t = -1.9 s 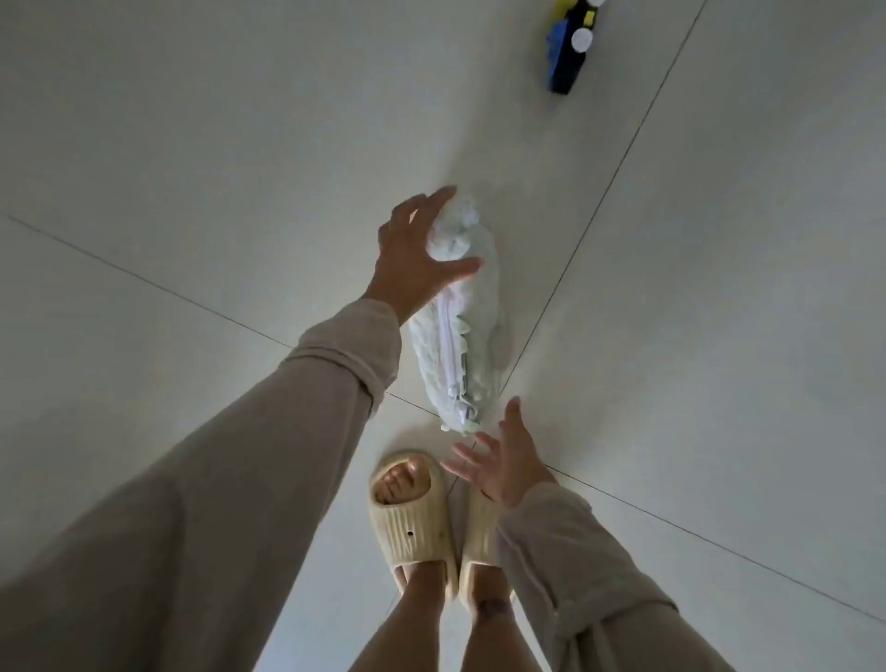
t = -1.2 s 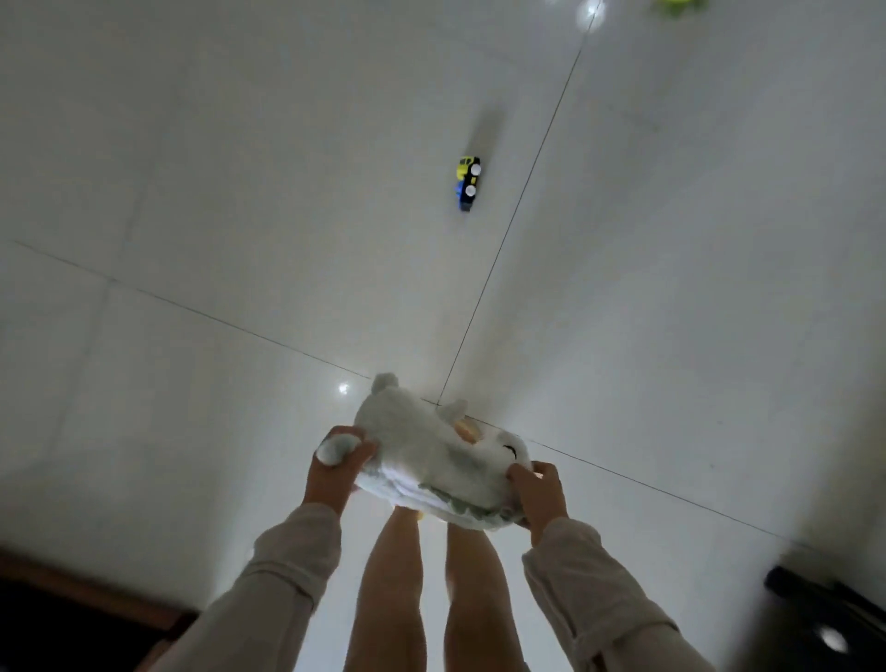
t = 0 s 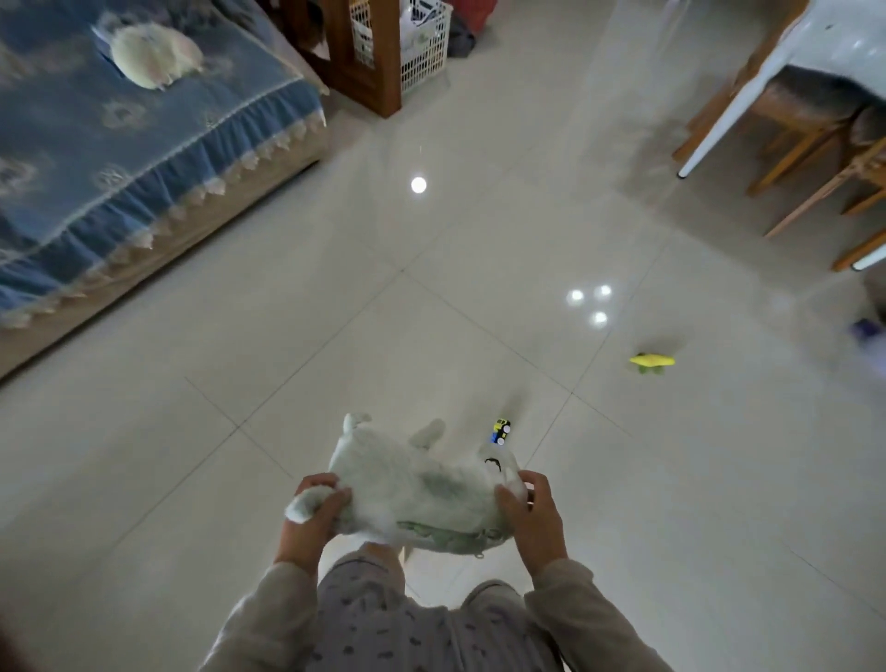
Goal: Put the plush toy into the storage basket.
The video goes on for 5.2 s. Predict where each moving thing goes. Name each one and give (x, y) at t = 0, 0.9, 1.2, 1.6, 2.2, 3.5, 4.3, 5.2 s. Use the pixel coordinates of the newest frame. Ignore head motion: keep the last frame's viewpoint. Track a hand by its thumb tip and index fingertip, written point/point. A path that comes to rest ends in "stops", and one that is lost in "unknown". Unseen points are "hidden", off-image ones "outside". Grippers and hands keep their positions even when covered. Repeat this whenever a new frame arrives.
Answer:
white-green plush toy: (419, 492) (463, 213) (466, 163) (492, 86) (524, 14) outside outside outside
left hand: (346, 494)/(339, 485) (402, 221)/(404, 201) (406, 169)/(409, 148) (444, 86)/(447, 67) (486, 12)/outside outside outside outside
right hand: (494, 487)/(507, 479) (525, 210)/(533, 210) (522, 163)/(530, 160) (542, 91)/(547, 91) (568, 19)/(570, 25) outside outside outside

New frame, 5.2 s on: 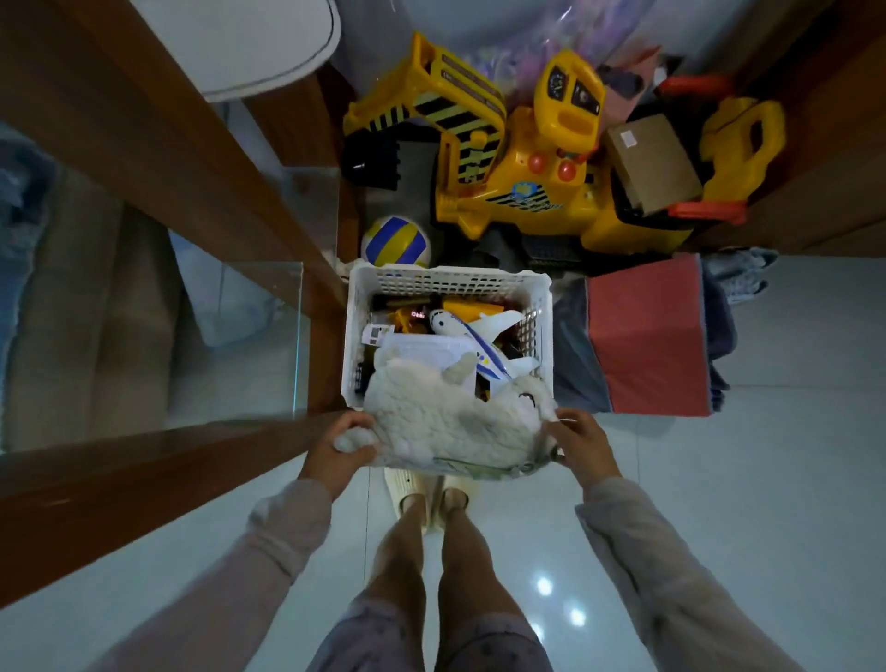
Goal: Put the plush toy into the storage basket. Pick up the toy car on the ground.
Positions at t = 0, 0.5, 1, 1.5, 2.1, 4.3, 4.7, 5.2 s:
white-green plush toy: (451, 420) (418, 369) (407, 375) (407, 375) (407, 375) hidden hidden hidden
left hand: (378, 450)/(378, 428) (368, 393)/(371, 378) (376, 418)/(374, 406) (368, 491)/(375, 487) (278, 562)/(300, 565) outside outside outside
right hand: (543, 426)/(547, 419) (471, 381)/(474, 369) (465, 394)/(461, 387) (527, 525)/(522, 519) (581, 551)/(572, 551) outside outside outside

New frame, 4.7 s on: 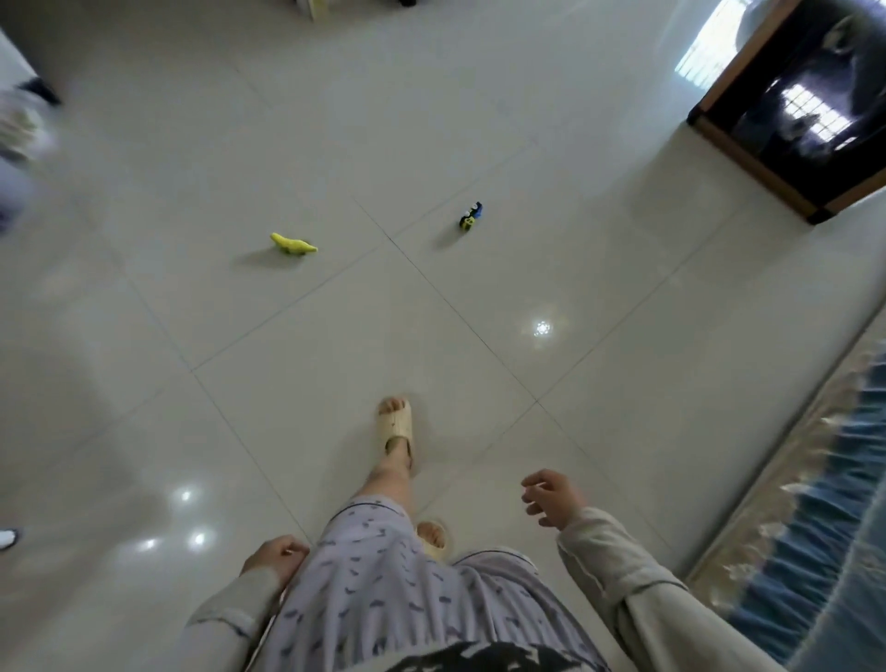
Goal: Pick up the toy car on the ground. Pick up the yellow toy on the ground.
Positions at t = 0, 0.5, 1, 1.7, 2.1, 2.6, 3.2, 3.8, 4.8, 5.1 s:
yellow and blue toy truck: (471, 216) (471, 216) (471, 216) (471, 216) (471, 216) (471, 216) (470, 220) (507, 120) (486, 80) (432, 56)
left hand: (307, 559)/(310, 564) (360, 280)/(367, 277) (390, 223)/(396, 218) (436, 127)/(439, 139) (422, 109)/(426, 117) (442, 172)/(444, 179) (431, 217)/(434, 216) (435, 137)/(436, 149) (423, 177)/(430, 168) (403, 181)/(408, 177)
right hand: (532, 498)/(523, 491) (540, 401)/(535, 405) (561, 242)/(557, 235) (573, 153)/(567, 151) (547, 135)/(540, 137) (505, 174)/(502, 180) (473, 217)/(467, 218) (504, 120)/(507, 125) (483, 77)/(487, 86) (428, 60)/(436, 55)

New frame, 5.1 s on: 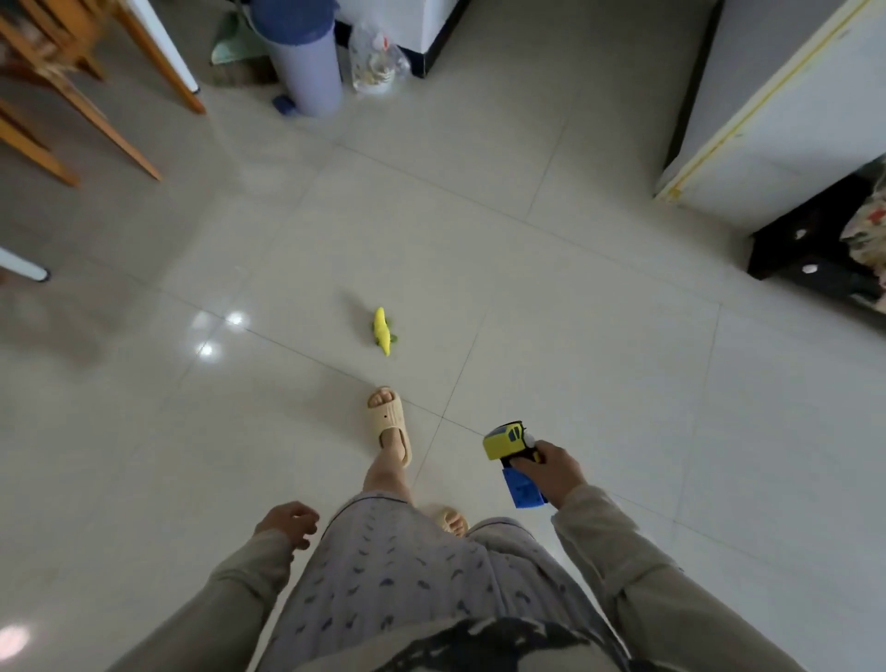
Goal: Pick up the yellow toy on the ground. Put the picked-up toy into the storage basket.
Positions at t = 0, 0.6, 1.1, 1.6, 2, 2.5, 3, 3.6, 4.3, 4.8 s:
yellow and blue toy truck: (516, 464) (497, 390) (461, 327) (445, 330) (447, 361) (440, 336) (445, 292) (502, 301) (356, 310) (194, 367)
yellow toy with green legs: (382, 331) (382, 331) (382, 331) (382, 331) (382, 329) (365, 342) (314, 325) (242, 384) (187, 538) (142, 662)
left hand: (310, 526)/(315, 532) (300, 327)/(307, 337) (329, 328)/(332, 337) (373, 322)/(372, 327) (391, 329)/(375, 330) (373, 339)/(363, 344) (318, 325)/(311, 322) (241, 331)/(261, 384) unknown
right hand: (512, 460)/(522, 469) (493, 387)/(505, 398) (459, 327)/(465, 335) (444, 332)/(449, 334) (448, 364)/(451, 363) (439, 338)/(442, 340) (441, 290)/(451, 299) (501, 303)/(513, 309) (356, 314)/(365, 310) (210, 365)/(205, 356)

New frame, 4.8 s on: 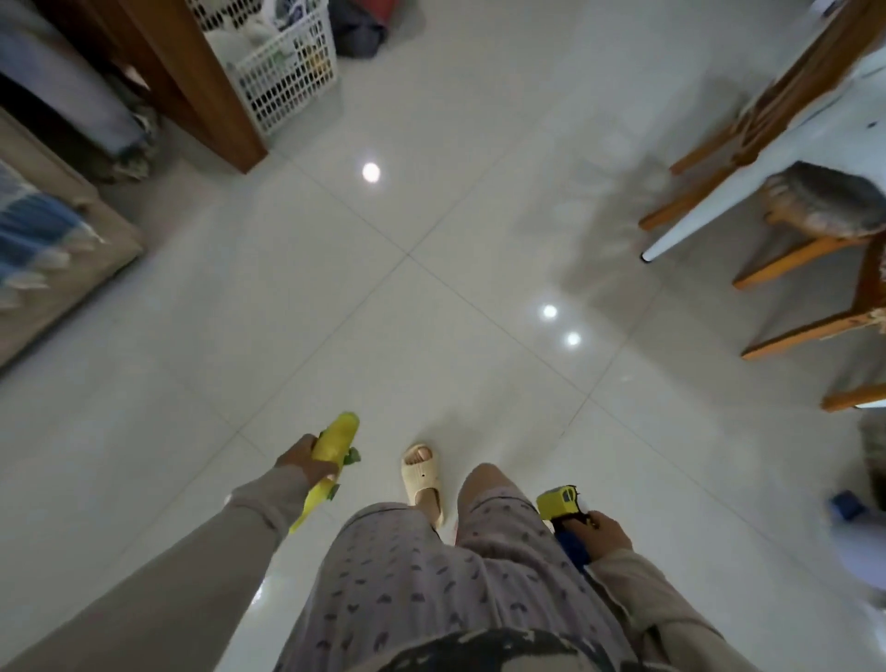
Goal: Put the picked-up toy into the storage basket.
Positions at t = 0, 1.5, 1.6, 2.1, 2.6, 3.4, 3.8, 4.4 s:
yellow and blue toy truck: (568, 522) (460, 94) (452, 77) outside outside outside outside (278, 15)
yellow toy with green legs: (327, 464) (254, 46) outside outside outside outside outside (271, 26)
left hand: (341, 471)/(329, 458) (270, 53)/(256, 48) outside outside/(270, 6) outside outside outside (271, 27)/(265, 37)
right hand: (565, 528)/(578, 541) (463, 104)/(473, 116) (456, 87)/(466, 100) outside outside outside outside (282, 21)/(288, 27)

